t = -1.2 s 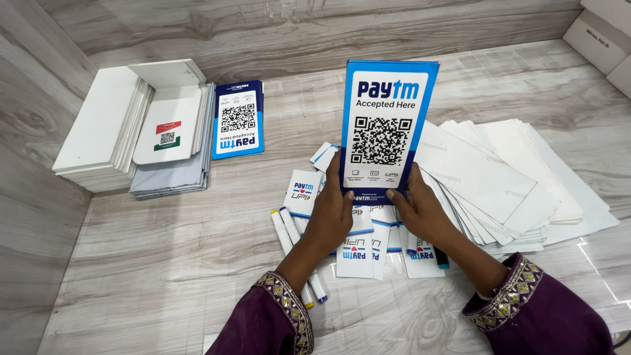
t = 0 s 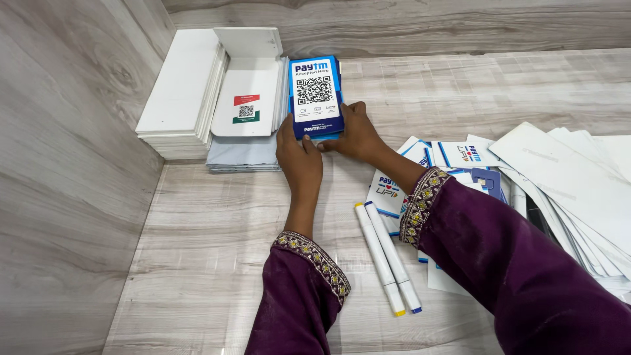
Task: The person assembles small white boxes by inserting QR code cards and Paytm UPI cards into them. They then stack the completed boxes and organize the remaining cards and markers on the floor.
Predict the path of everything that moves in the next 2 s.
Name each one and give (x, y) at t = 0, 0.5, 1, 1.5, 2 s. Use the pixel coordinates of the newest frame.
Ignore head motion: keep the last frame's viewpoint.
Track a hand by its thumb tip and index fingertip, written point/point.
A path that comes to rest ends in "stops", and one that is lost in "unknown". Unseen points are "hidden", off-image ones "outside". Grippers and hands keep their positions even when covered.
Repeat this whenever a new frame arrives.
blue Paytm QR code card: (315, 96) (316, 99) (314, 98) (329, 99) (329, 99)
left hand: (306, 137)/(290, 116) (306, 137)/(292, 116) (316, 137)/(310, 119) (366, 144)/(360, 126) (464, 184)/(461, 166)
right hand: (322, 147)/(337, 109) (325, 149)/(336, 115) (343, 151)/(348, 121) (530, 199)/(552, 165) (566, 191)/(562, 182)

